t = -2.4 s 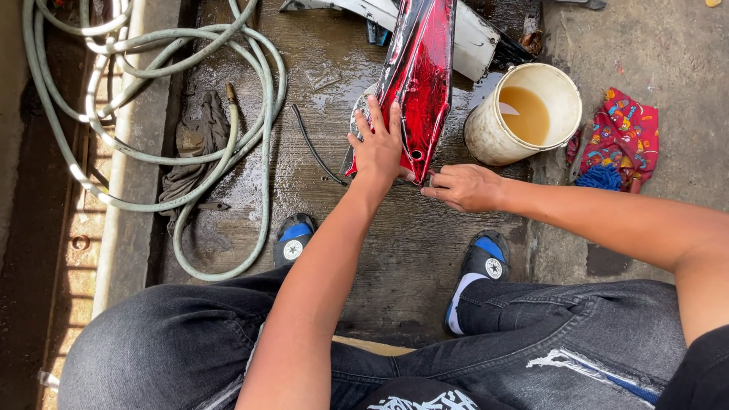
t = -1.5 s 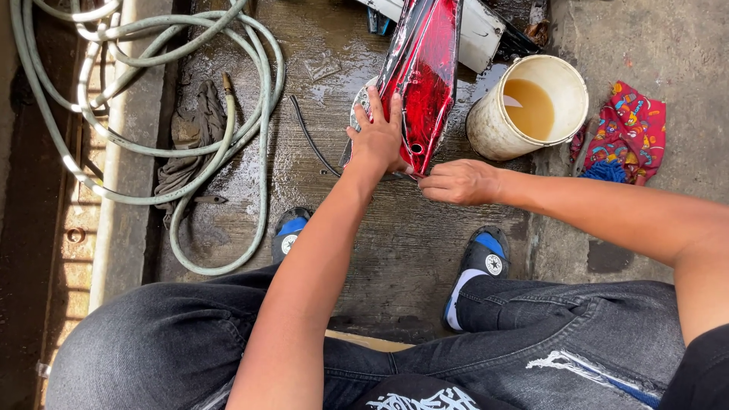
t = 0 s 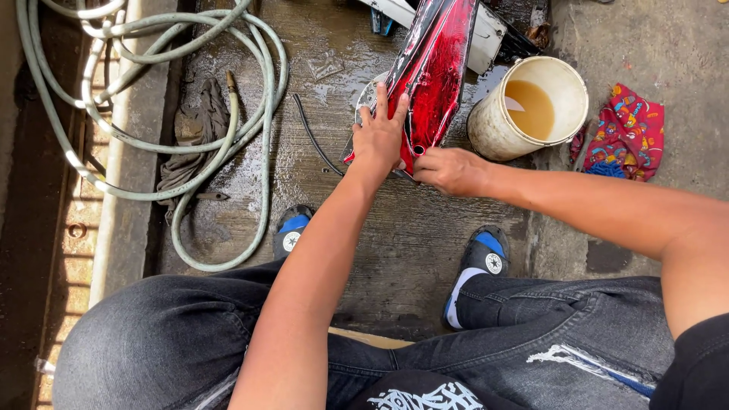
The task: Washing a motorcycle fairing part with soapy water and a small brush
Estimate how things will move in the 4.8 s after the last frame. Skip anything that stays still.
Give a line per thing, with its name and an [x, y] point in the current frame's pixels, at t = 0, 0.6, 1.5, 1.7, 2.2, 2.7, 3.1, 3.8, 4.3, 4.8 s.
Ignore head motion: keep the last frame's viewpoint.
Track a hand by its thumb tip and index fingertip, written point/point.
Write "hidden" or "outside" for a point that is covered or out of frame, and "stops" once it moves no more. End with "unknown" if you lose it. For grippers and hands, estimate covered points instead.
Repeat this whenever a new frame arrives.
red motorcycle fairing panel: [437, 48] [439, 42] [439, 43] [442, 38] [436, 38] [357, 57] [336, 58] [337, 63] [327, 79] [327, 75]
small reddish-brown folded scrubbing strip: hidden hidden hidden hidden hidden [458, 138] [456, 139] [454, 143] [453, 142] [462, 164]
left hand: [401, 169]/[402, 96] [403, 170]/[403, 96] [404, 168]/[403, 96] [404, 170]/[405, 99] [408, 169]/[402, 100] [436, 157]/[390, 110] [430, 152]/[396, 106] [433, 167]/[399, 112] [426, 167]/[431, 125] [425, 163]/[432, 125]
right hand: [422, 176]/[418, 175] [422, 185]/[420, 186] [428, 185]/[423, 188] [429, 170]/[425, 172] [447, 166]/[439, 169] [458, 146]/[455, 134] [456, 146]/[451, 139] [451, 144]/[448, 137] [453, 142]/[447, 137] [462, 140]/[460, 135]

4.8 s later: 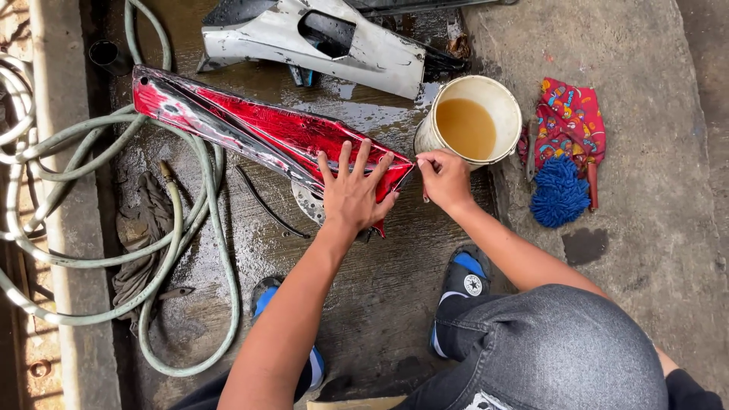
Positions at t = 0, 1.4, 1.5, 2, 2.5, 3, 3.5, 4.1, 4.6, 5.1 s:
small reddish-brown folded scrubbing strip: [427, 186] [425, 184] [423, 187] [423, 188] [419, 188] [420, 185] [421, 188] [420, 189] [412, 199] [440, 163]
right hand: [422, 163]/[418, 159] [420, 160]/[415, 156] [420, 163]/[412, 159] [421, 164]/[414, 159] [415, 164]/[410, 159] [420, 161]/[412, 156] [418, 164]/[411, 159] [415, 166]/[410, 161] [405, 175]/[400, 171] [439, 140]/[440, 128]

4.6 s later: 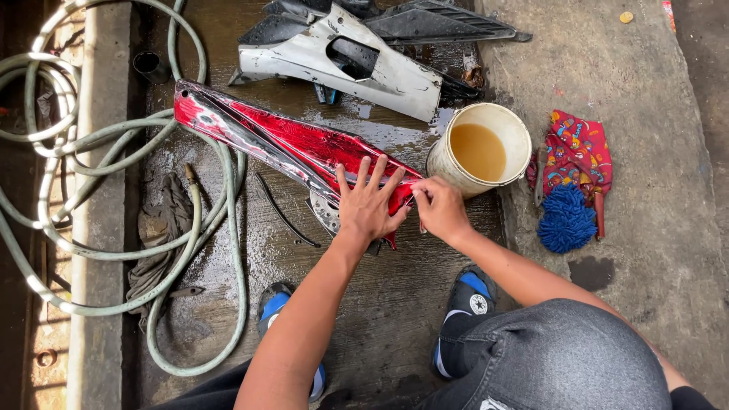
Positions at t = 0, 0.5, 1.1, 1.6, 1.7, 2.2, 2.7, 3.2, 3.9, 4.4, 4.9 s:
red motorcycle fairing panel: [300, 148] [302, 156] [302, 160] [299, 157] [300, 158] [298, 159] [307, 162] [306, 159] stops
small reddish-brown folded scrubbing strip: [423, 216] [451, 184] [437, 204] [430, 197] [429, 196] [424, 192] [431, 191] [432, 191] [431, 193] [433, 190] hidden
left hand: [404, 209]/[399, 171] [406, 218]/[394, 172] [408, 229]/[399, 175] [405, 222]/[399, 183] [405, 223]/[400, 185] [407, 220]/[396, 178] [317, 197]/[303, 164] [334, 211]/[318, 178] [289, 173]/[268, 150] [383, 242]/[381, 187] [383, 239]/[382, 186]
right hand: [417, 193]/[412, 188] [451, 161]/[453, 150] [427, 213]/[427, 181] [434, 208]/[428, 179] [435, 206]/[427, 177] [429, 201]/[415, 175] [429, 198]/[422, 174] [417, 200]/[422, 173] [414, 204]/[422, 175] [433, 200]/[423, 174] [435, 210]/[422, 183]

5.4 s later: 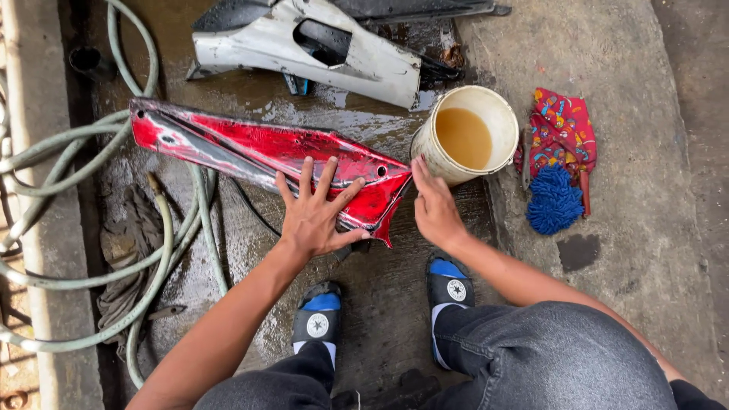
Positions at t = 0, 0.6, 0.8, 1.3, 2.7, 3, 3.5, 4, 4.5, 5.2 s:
right hand: [421, 194]/[412, 157] [413, 212]/[404, 164] [411, 208]/[401, 158] [436, 197]/[426, 153] [420, 197]/[402, 156] [427, 202]/[412, 157] [416, 199]/[407, 155] [421, 187]/[408, 146] [419, 198]/[405, 156] [419, 206]/[399, 164]

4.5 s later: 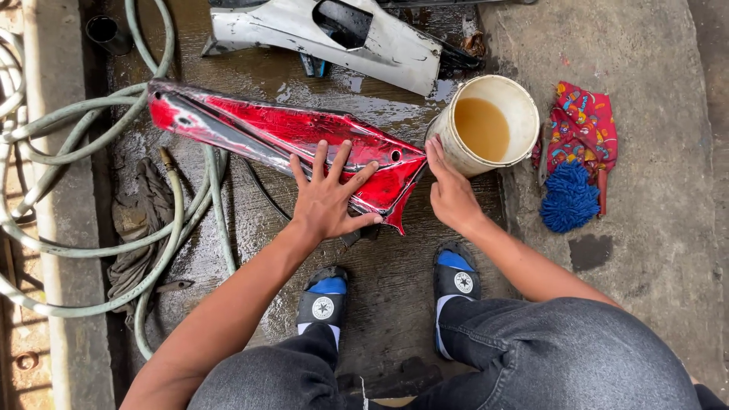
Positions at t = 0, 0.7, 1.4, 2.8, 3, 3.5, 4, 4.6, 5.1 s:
right hand: [438, 185]/[426, 141] [438, 193]/[420, 149] [437, 197]/[418, 155] [437, 181]/[425, 139] [438, 189]/[424, 146] [442, 186]/[428, 141] [435, 187]/[423, 139] [435, 175]/[416, 134] [440, 187]/[426, 139]

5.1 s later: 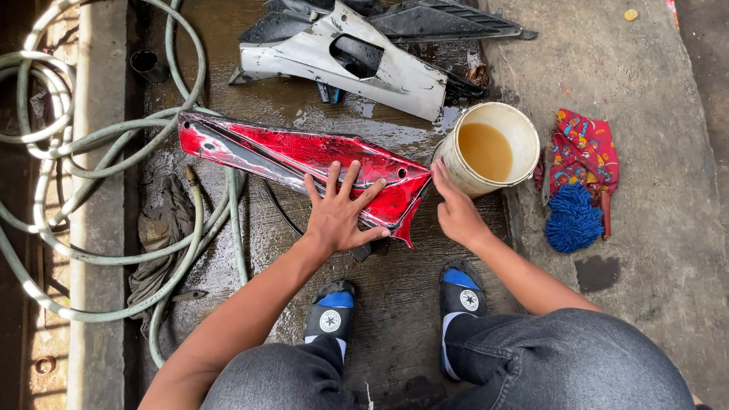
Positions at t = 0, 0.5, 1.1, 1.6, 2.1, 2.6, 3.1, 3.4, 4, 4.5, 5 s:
right hand: [446, 206]/[434, 161] [442, 205]/[428, 161] [442, 202]/[427, 161] [443, 201]/[428, 159] [448, 189]/[444, 147] [444, 204]/[434, 161] [437, 195]/[425, 153] [393, 193]/[374, 170] [486, 147]/[498, 147] [418, 158]/[404, 151] [499, 115]/[483, 124]

